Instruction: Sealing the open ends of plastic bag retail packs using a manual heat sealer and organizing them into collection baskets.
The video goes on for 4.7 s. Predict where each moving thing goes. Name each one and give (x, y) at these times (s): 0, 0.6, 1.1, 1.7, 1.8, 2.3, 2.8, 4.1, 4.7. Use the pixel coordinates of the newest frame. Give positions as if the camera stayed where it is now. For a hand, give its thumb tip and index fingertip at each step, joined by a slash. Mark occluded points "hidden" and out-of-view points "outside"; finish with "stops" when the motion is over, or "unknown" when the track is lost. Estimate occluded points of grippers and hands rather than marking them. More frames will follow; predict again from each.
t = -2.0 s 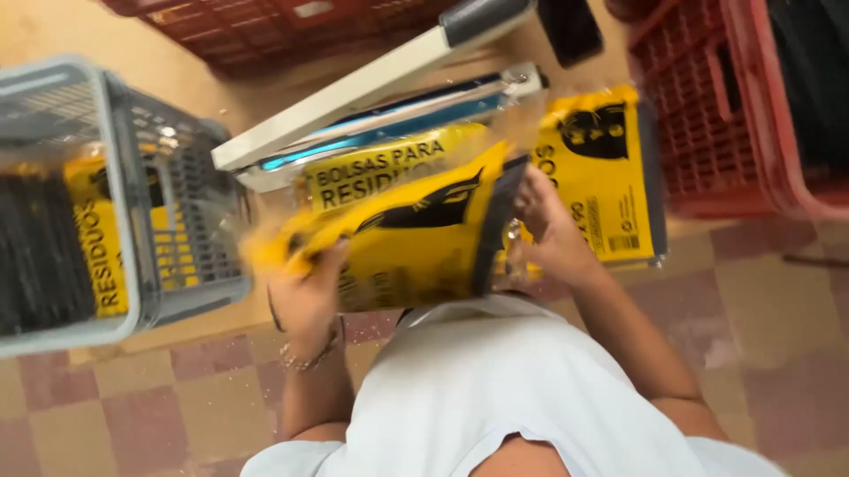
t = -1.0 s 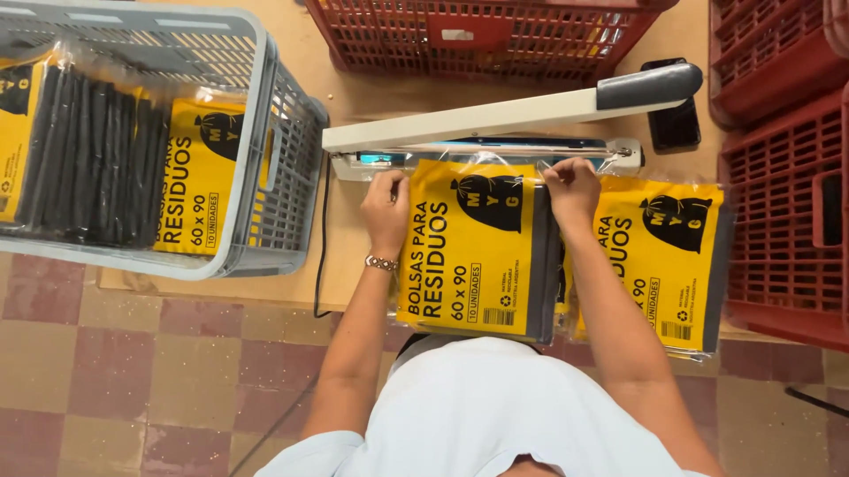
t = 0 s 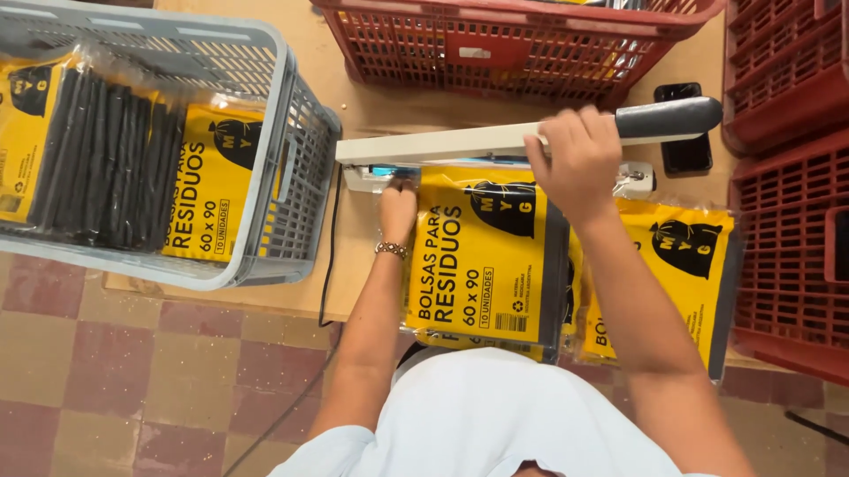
white manual heat sealer: (511, 143) (497, 161) (497, 165) (498, 163) (498, 164) (500, 156) (510, 139) (510, 139) (497, 155)
yellow 60x90 garbage bag pack: (488, 254) (487, 259) (490, 269) (492, 267) (492, 267) (489, 250) (508, 260) (665, 287) (665, 287)
yellow 60x90 garbage bag pack: (480, 344) (480, 344) (480, 344) (480, 344) (480, 344) (480, 344) (480, 344) (482, 251) (484, 255)
left hand: (412, 184)/(414, 185) (404, 181)/(407, 188) (460, 224)/(438, 226) (465, 220)/(437, 211) (468, 221)/(440, 215) (461, 226)/(441, 219) (516, 252)/(488, 223) (417, 177)/(414, 182) (415, 176)/(413, 181)
right hand: (524, 128)/(541, 134) (508, 134)/(534, 148) (516, 136)/(533, 152) (516, 134)/(534, 151) (515, 134)/(534, 152) (535, 118)/(535, 117) (568, 265)/(587, 241) (557, 180)/(565, 178) (505, 128)/(531, 144)

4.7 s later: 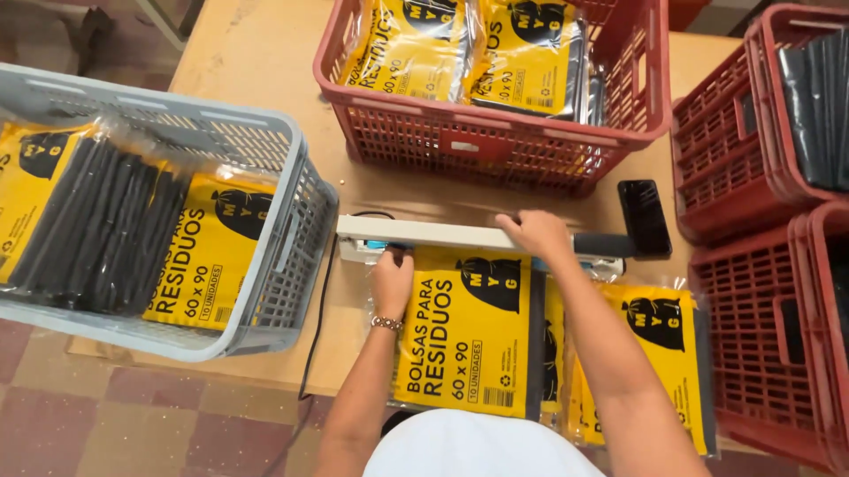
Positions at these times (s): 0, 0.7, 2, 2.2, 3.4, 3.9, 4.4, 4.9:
yellow 60x90 garbage bag pack: (470, 331) (475, 334) (562, 351) (624, 366) (722, 445) (549, 78) (402, 29) (420, 36)
stack of yellow garbage bag packs: (639, 368) (639, 368) (639, 368) (639, 368) (740, 453) (557, 83) (402, 36) (423, 41)
left hand: (408, 254)/(405, 258) (438, 274)/(421, 283) (546, 323)/(547, 312) (614, 322)/(605, 307) (726, 390)/(733, 360) outside unknown
right hand: (493, 217)/(515, 230) (496, 220)/(516, 240) (605, 375)/(636, 353) (675, 378)/(701, 357) unknown

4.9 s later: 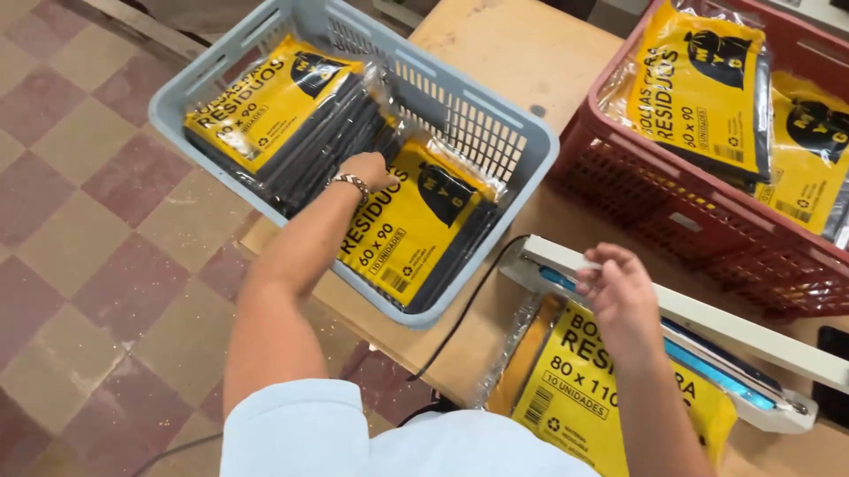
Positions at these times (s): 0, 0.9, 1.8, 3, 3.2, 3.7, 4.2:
yellow 60x90 garbage bag pack: (272, 106) (268, 94) (419, 203) (527, 205) (720, 379) outside (618, 413)
left hand: (400, 180)/(378, 180) (297, 130)/(284, 106) (459, 202)/(442, 201) (434, 129)/(435, 126) (570, 389)/(535, 345) (607, 352)/(610, 363) (569, 294)/(562, 293)
right hand: (608, 264)/(600, 250) (626, 424)/(611, 418) (601, 404)/(591, 401) unknown

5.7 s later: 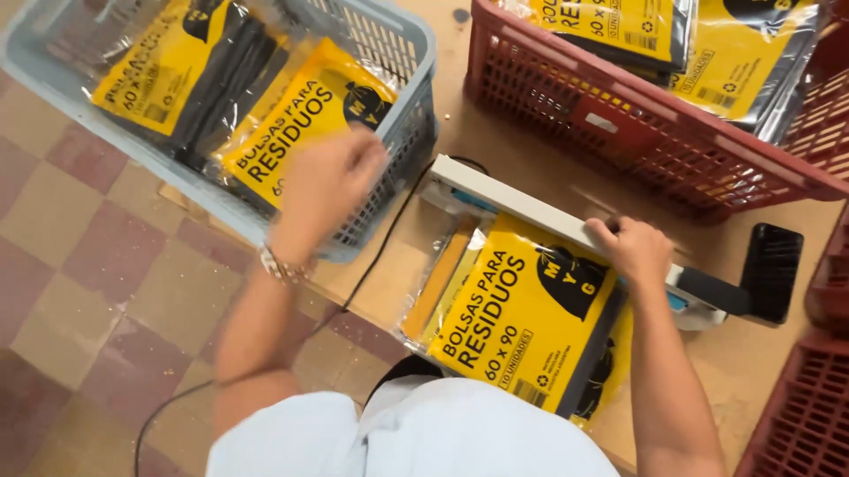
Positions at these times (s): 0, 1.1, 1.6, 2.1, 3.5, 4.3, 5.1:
white manual heat sealer: (584, 238) (592, 231) (606, 220) (606, 220) (606, 220) (582, 237) (579, 234)
yellow 60x90 garbage bag pack: (531, 318) (531, 318) (523, 322) (632, 392) (679, 407) stops
yellow 60x90 garbage bag pack: (302, 126) (310, 134) (293, 88) (337, 113) (528, 314) stops
left hand: (386, 157)/(380, 155) (283, 66)/(280, 86) outside/(235, 18) (243, 123)/(238, 144) (481, 222)/(477, 227) (470, 241)/(452, 236) (292, 67)/(287, 72)
right hand: (586, 217)/(607, 239) (605, 227)/(623, 234) (580, 311)/(599, 314) (697, 404)/(724, 410) (636, 270)/(639, 284) (588, 220)/(613, 241) (591, 214)/(618, 246)

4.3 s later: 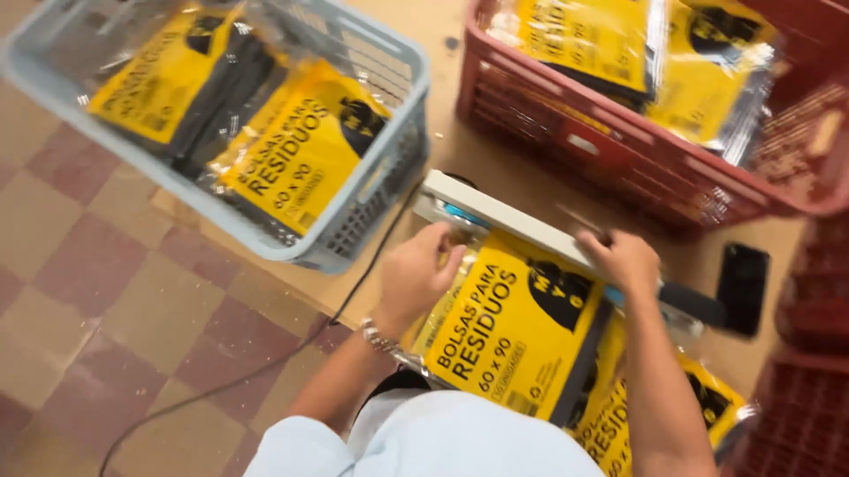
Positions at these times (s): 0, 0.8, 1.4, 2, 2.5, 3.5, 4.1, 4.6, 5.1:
white manual heat sealer: (570, 252) (568, 249) (601, 237) (601, 237) (601, 237) (601, 237) (601, 237) (570, 238) (571, 246)
yellow 60x90 garbage bag pack: (520, 331) (520, 331) (520, 331) (511, 314) (618, 391) (668, 431) stops
yellow 60x90 garbage bag pack: (302, 148) (313, 146) (309, 140) (334, 138) (370, 135) (521, 325) (517, 323) (515, 323) (522, 316)
left hand: (467, 250)/(450, 246) (297, 85)/(291, 89) (284, 65)/(277, 87) unknown
right hand: (577, 235)/(599, 255) (579, 229)/(604, 261) (589, 276)/(609, 271) (551, 319)/(569, 319) (659, 402)/(694, 399) (619, 294)/(602, 302) (638, 284)/(631, 300) (586, 217)/(601, 231) (578, 224)/(602, 252)

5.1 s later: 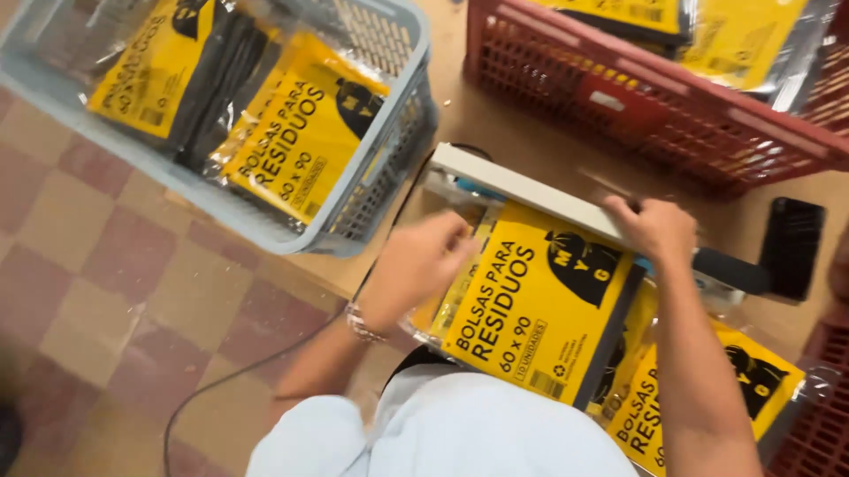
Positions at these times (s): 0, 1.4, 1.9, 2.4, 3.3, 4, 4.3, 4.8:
white manual heat sealer: (597, 223) (624, 200) (624, 200) (624, 200) (624, 200) (605, 207) (589, 217) (598, 217)
yellow 60x90 garbage bag pack: (544, 307) (543, 308) (552, 312) (715, 410) (706, 401) stops
yellow 60x90 garbage bag pack: (302, 126) (310, 119) (347, 125) (430, 138) (534, 296) (539, 295) (540, 305) (540, 305)
left hand: (472, 246)/(466, 233) (282, 53)/(280, 71) unknown
right hand: (604, 198)/(633, 225) (592, 293)/(642, 303) (632, 329)/(649, 332) (689, 366)/(783, 365) (636, 255)/(633, 264) (616, 182)/(633, 206) (598, 200)/(619, 212) (597, 194)/(621, 216)

